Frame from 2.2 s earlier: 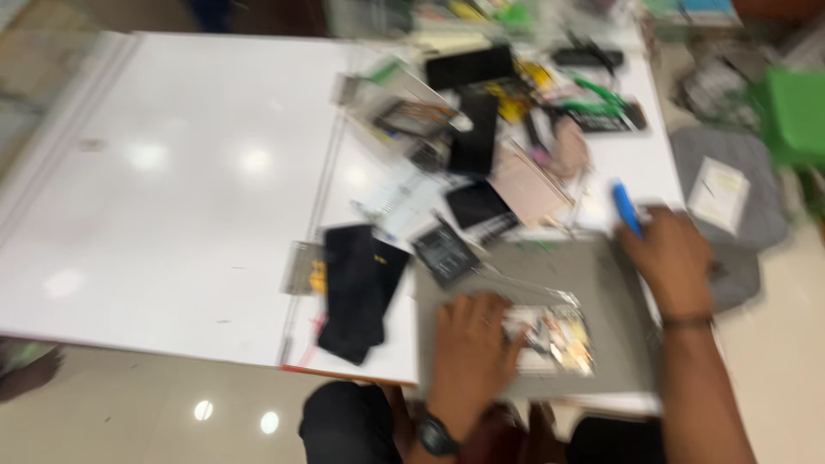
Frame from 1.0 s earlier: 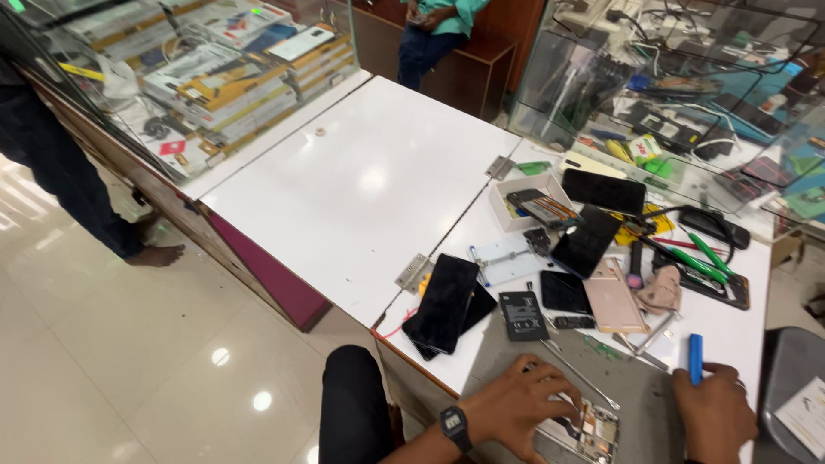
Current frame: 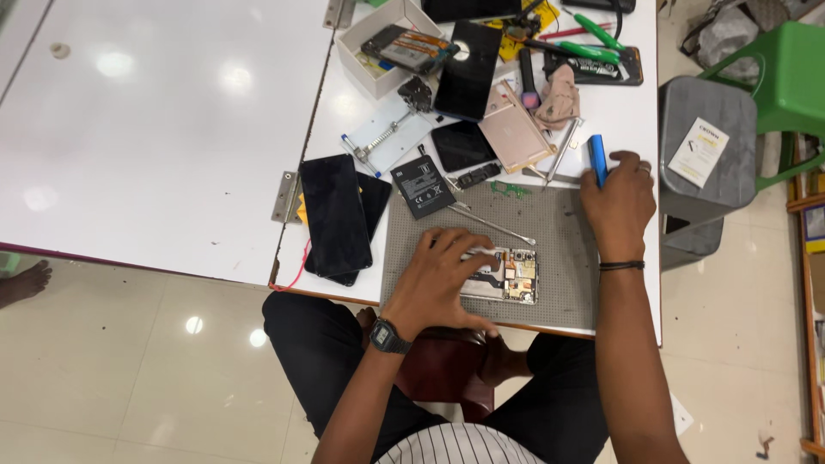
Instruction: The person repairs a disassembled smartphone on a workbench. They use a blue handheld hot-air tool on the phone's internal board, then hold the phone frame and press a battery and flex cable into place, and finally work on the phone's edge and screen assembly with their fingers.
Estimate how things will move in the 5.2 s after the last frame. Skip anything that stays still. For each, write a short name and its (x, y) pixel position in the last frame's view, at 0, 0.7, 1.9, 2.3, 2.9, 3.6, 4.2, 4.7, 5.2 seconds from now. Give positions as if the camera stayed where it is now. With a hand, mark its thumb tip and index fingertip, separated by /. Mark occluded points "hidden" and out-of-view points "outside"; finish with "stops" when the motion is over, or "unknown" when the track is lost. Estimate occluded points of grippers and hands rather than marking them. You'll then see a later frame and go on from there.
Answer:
black phone battery: (423, 187) (423, 187) (423, 187) (433, 178) (436, 181) (459, 203) (465, 213) (487, 222) (491, 216)
left hand: (497, 337)/(490, 268) (428, 222)/(430, 220) (479, 218)/(464, 194) (482, 215)/(447, 187) (483, 212)/(448, 187) (466, 214)/(467, 208) (477, 230)/(479, 231) (501, 249)/(498, 252) (497, 239)/(499, 242)
right hand: (588, 172)/(616, 156) (507, 195)/(502, 187) (541, 163)/(531, 159) (507, 194)/(504, 183) (483, 218)/(479, 196) (492, 215)/(491, 197) (497, 233)/(497, 200) (504, 251)/(502, 181) (503, 244)/(512, 177)

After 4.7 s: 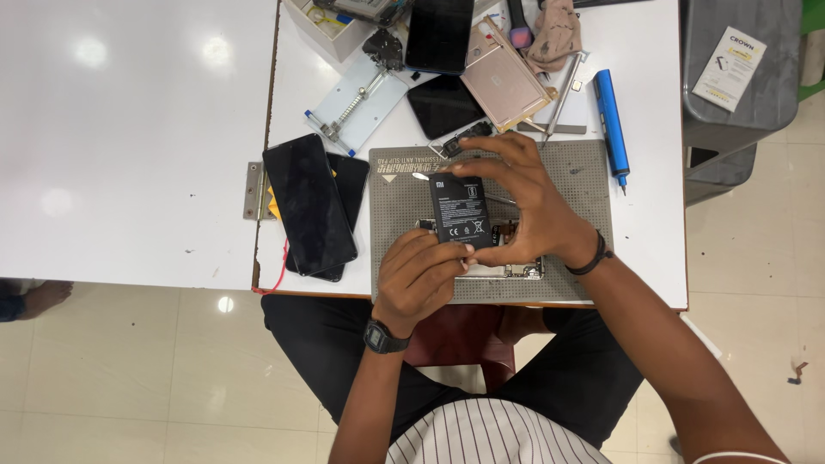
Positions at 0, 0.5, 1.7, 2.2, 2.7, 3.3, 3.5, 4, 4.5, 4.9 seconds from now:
black phone battery: (460, 210) (471, 198) (474, 174) (526, 142) (523, 145) (535, 144) (572, 114) (574, 132) (572, 121) (555, 85)
opened smartphone frame with exposed board: (483, 256) (483, 256) (483, 256) (485, 242) (483, 246) (478, 243) (460, 236) (466, 136) (494, 98) (475, 85)
left hand: (467, 257)/(462, 263) (463, 243)/(463, 250) (465, 225)/(452, 188) (506, 252)/(480, 199) (516, 276)/(487, 229) (508, 283)/(498, 214) (494, 280)/(463, 203) (482, 119)/(478, 97) (502, 66)/(495, 57) (467, 53)/(459, 43)
right hand: (469, 261)/(458, 175) (469, 250)/(472, 166) (463, 227)/(477, 151) (518, 184)/(526, 94) (508, 193)/(532, 104) (500, 187)/(556, 105) (530, 163)/(596, 74) (587, 102)/(589, 78) (599, 84)/(592, 87) (587, 43)/(581, 44)

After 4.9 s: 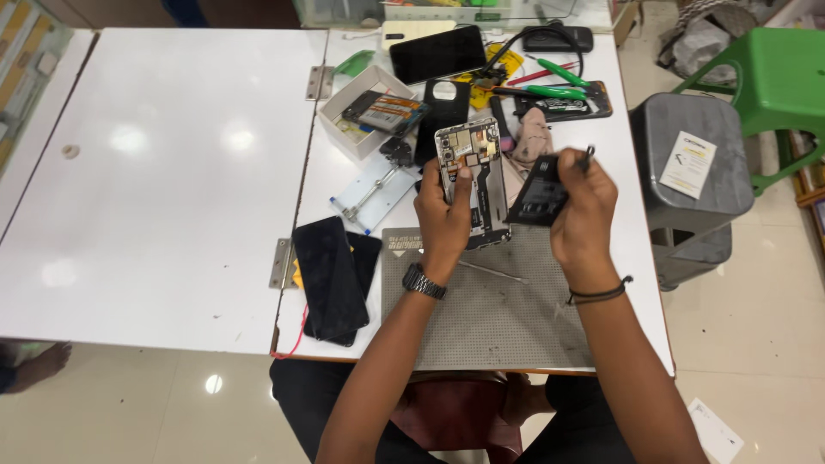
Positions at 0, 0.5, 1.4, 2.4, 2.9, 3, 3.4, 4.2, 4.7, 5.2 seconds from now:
black phone battery: (543, 192) (523, 177) (473, 209) (470, 212) (459, 203) (459, 204) (460, 206) (465, 213) (471, 210) (474, 207)
opened smartphone frame with exposed board: (473, 184) (465, 172) (465, 204) (465, 206) (452, 199) (452, 200) (452, 202) (456, 203) (467, 197) (473, 195)
left hand: (467, 167)/(459, 157) (458, 159)/(452, 153) (448, 186)/(449, 181) (454, 186)/(453, 188) (429, 181)/(441, 184) (429, 181)/(442, 184) (430, 182)/(442, 181) (453, 181)/(449, 181) (466, 188)/(453, 169) (479, 193)/(470, 186)
right hand: (566, 159)/(562, 160) (537, 148)/(537, 151) (488, 181)/(487, 175) (485, 183)/(491, 164) (472, 186)/(477, 168) (472, 188)/(477, 170) (472, 190)/(479, 172) (471, 191)/(480, 175) (482, 183)/(499, 167) (496, 173)/(501, 162)

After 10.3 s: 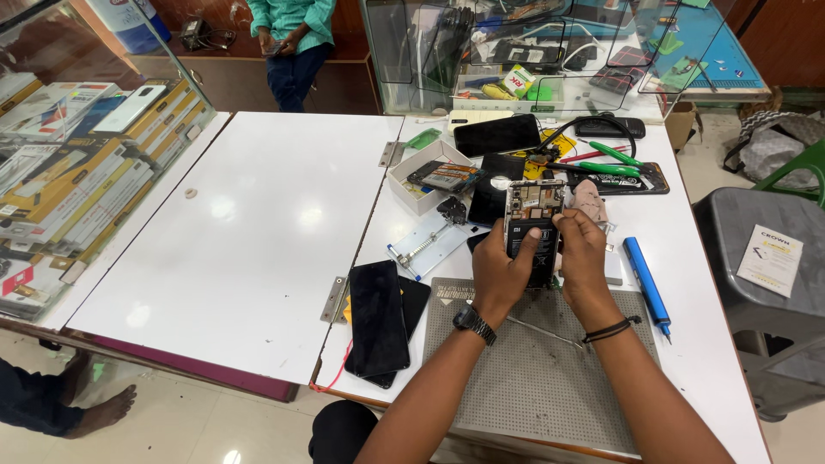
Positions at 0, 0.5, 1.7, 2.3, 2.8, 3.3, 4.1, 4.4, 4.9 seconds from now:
right hand: (560, 218)/(549, 219) (555, 218)/(548, 221) (542, 218)/(546, 213) (547, 216)/(551, 211) stops

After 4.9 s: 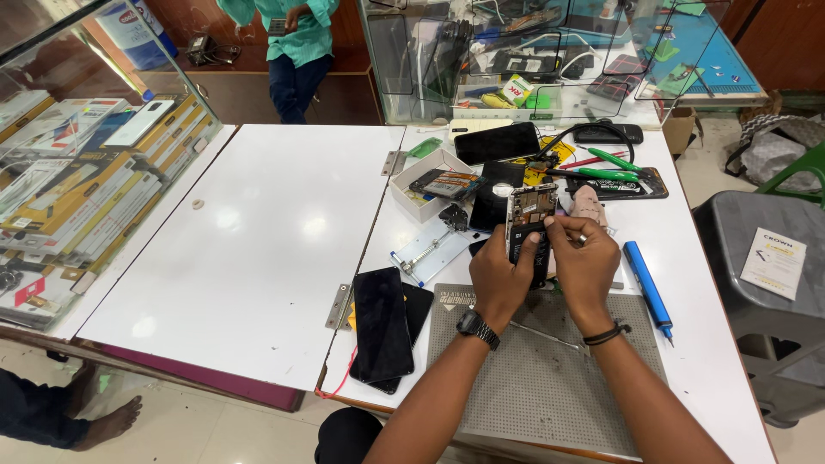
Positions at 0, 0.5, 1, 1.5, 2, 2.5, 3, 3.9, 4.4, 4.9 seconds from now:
black phone battery: (528, 251) (531, 252) (526, 252) (522, 247) (524, 261) (517, 249) (524, 227) (522, 241) stops
opened smartphone frame with exposed board: (530, 236) (532, 237) (525, 236) (527, 231) (530, 245) (521, 231) (524, 210) (522, 221) stops
left hand: (537, 233)/(522, 239) (537, 235)/(523, 234) (531, 235)/(516, 234) (530, 237)/(511, 241) (533, 253)/(520, 250) (523, 238)/(511, 236) (526, 211)/(513, 204) (528, 220)/(517, 216) stops
right hand: (551, 221)/(556, 220) (550, 221)/(552, 222) (555, 220)/(577, 207) outside outside (566, 249)/(604, 206) (551, 208)/(559, 195) (550, 214)/(557, 210) (552, 213)/(553, 201) (548, 211)/(544, 210)

